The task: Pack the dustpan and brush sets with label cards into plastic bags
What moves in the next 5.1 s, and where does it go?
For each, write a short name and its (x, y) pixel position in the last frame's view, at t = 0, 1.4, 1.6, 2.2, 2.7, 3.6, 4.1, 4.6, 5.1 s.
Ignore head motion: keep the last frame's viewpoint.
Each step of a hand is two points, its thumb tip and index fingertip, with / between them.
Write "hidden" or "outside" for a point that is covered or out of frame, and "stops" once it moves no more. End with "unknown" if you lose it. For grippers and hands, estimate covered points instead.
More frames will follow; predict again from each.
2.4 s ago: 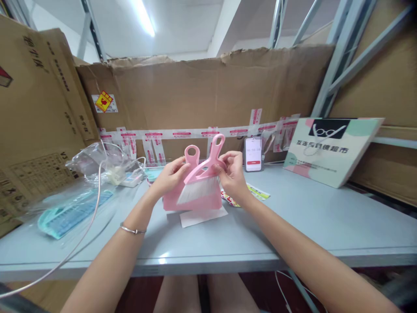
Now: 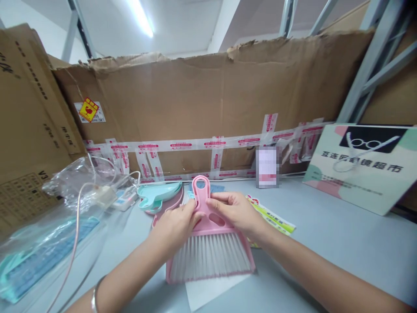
pink dustpan: (207, 237) (180, 204) (179, 204) (190, 220) (206, 221) (218, 219) (242, 193) (225, 217) (227, 215)
pink brush with white bristles: (208, 233) (178, 200) (177, 201) (191, 216) (204, 216) (216, 213) (239, 187) (220, 210) (223, 206)
green and white label card: (215, 289) hidden hidden (213, 228) (217, 221) (231, 221) (253, 196) (234, 218) (237, 215)
clear plastic bag: (77, 180) (77, 180) (77, 180) (77, 180) (77, 180) (85, 176) (126, 161) (155, 175) (189, 181)
left hand: (198, 212)/(197, 214) (160, 184)/(162, 178) (162, 186)/(168, 183) (175, 206)/(175, 203) (211, 227)/(205, 209) (96, 174)/(75, 165) (96, 151)/(88, 125) (133, 168)/(127, 166) (173, 188)/(179, 185)

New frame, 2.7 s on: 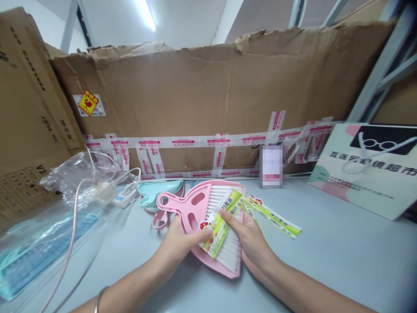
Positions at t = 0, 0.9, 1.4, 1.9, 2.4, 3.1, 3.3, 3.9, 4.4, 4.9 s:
pink dustpan: (208, 221) (221, 218) (246, 193) (228, 217) (230, 215) (217, 229) (211, 228) (210, 217) (213, 208) (217, 201)
pink brush with white bristles: (207, 216) (218, 212) (244, 186) (224, 209) (226, 206) (214, 215) (209, 212) (209, 205) (213, 197) (217, 192)
green and white label card: (223, 223) (236, 222) (259, 196) (240, 219) (242, 217) (224, 225) (216, 224) (214, 212) (216, 205) (216, 206)
clear plastic bag: (75, 175) (83, 171) (125, 157) (156, 172) (191, 179) (200, 182) (201, 185) (213, 193) (212, 196) (217, 205)
left hand: (214, 228)/(208, 208) (94, 169)/(72, 160) (93, 145)/(84, 117) (133, 165)/(127, 162) (175, 186)/(181, 183) (214, 229)/(209, 208) (202, 225)/(207, 208) (188, 226)/(202, 201) (191, 202)/(188, 210) (200, 212)/(199, 209)
right hand: (221, 209)/(220, 199) (234, 202)/(230, 196) (256, 182)/(253, 176) (237, 199)/(234, 196) (240, 198)/(235, 195) (235, 203)/(235, 194) (233, 207)/(226, 198) (232, 206)/(226, 203) stops

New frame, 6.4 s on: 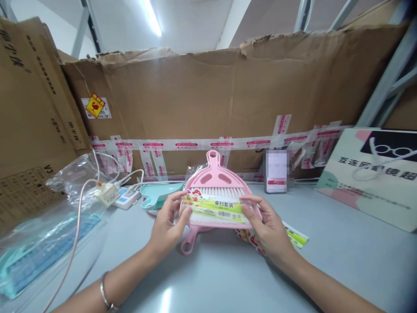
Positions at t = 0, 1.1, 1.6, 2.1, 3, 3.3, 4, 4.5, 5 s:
pink dustpan: (216, 197) hidden hidden (332, 227) stops
pink brush with white bristles: (216, 189) hidden hidden (325, 220) stops
green and white label card: (215, 208) hidden hidden (344, 239) stops
clear plastic bag: (216, 200) hidden hidden (335, 234) stops
teal dustpan: (160, 193) (160, 193) (160, 193) (162, 192) (208, 207) (175, 180) (159, 175) (209, 215) (220, 227)
teal brush with blue bristles: hidden (211, 199) (211, 199) (211, 199) (211, 199) (211, 199) (223, 216) (215, 212) (221, 220)
left hand: (191, 208)/(189, 196) (194, 218)/(192, 227) (183, 205)/(183, 205) (153, 196)/(161, 198) (188, 202)/(189, 196) (160, 184)/(160, 182) (151, 184)/(149, 176) (197, 214)/(203, 204) (204, 222)/(206, 208)

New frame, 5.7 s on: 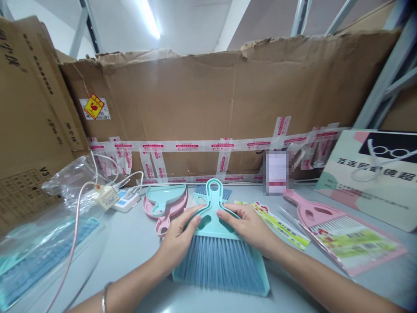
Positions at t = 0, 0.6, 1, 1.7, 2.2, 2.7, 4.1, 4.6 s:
teal dustpan: (218, 245) (217, 241) (220, 255) (216, 261) (215, 261) (199, 256) (212, 264) (214, 271)
teal brush with blue bristles: (217, 237) (215, 234) (219, 245) (220, 253) (220, 253) (226, 247) (210, 253) (213, 264)
left hand: (201, 216)/(206, 206) (199, 212)/(203, 205) (205, 221)/(210, 213) (202, 222)/(209, 209) (202, 224)/(207, 215) (196, 216)/(206, 205) (204, 224)/(202, 237) (205, 228)/(203, 210)
right hand: (215, 211)/(210, 217) (218, 215)/(216, 209) (224, 219)/(216, 212) (224, 227)/(209, 220) (226, 228)/(210, 221) (231, 218)/(220, 215) (213, 225)/(210, 231) (211, 222)/(205, 229)

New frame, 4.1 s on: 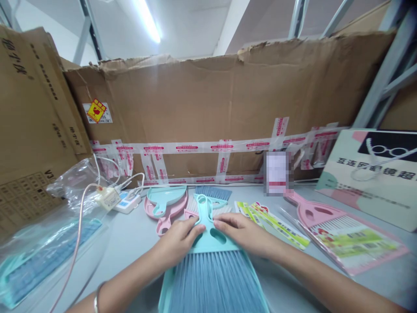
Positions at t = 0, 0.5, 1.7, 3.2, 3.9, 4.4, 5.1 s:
teal dustpan: (211, 263) (213, 270) (211, 259) (198, 211) (215, 212) (213, 212) (212, 237)
teal brush with blue bristles: (210, 252) (212, 263) (209, 250) (196, 204) (212, 204) (210, 203) (214, 239)
green and white label card: hidden hidden (253, 225) (207, 210) (219, 210) (219, 212) (213, 228)
clear plastic bag: (74, 182) (74, 182) (74, 182) (74, 182) (74, 182) (127, 181) (185, 181)
left hand: (204, 224)/(202, 236) (204, 228)/(203, 211) (202, 219)/(201, 214) (196, 210)/(188, 198) (119, 159)/(115, 146) unknown
right hand: (212, 225)/(210, 231) (210, 222)/(205, 229) (250, 220)/(249, 213) (230, 199)/(242, 188) (221, 210)/(221, 197) (222, 208)/(219, 195) (216, 225)/(210, 212)

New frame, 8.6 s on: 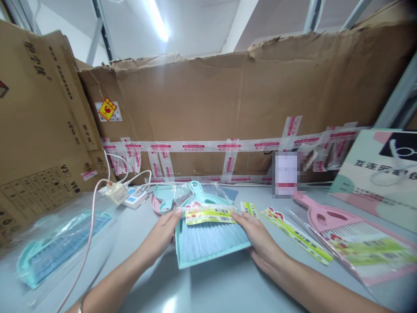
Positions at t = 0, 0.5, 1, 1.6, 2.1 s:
teal dustpan: (208, 226) (211, 213) (206, 199) stops
teal brush with blue bristles: (207, 216) (209, 204) (206, 193) stops
green and white label card: (210, 215) (212, 207) (206, 199) (212, 198) (213, 195)
left hand: (184, 208)/(189, 207) (199, 240)/(200, 201) (186, 208)/(181, 216) (194, 238)/(189, 194) (191, 219)/(197, 207)
right hand: (227, 210)/(227, 210) (230, 205)/(229, 202) (226, 216)/(220, 201) (228, 211)/(230, 213) (230, 205)/(227, 207)

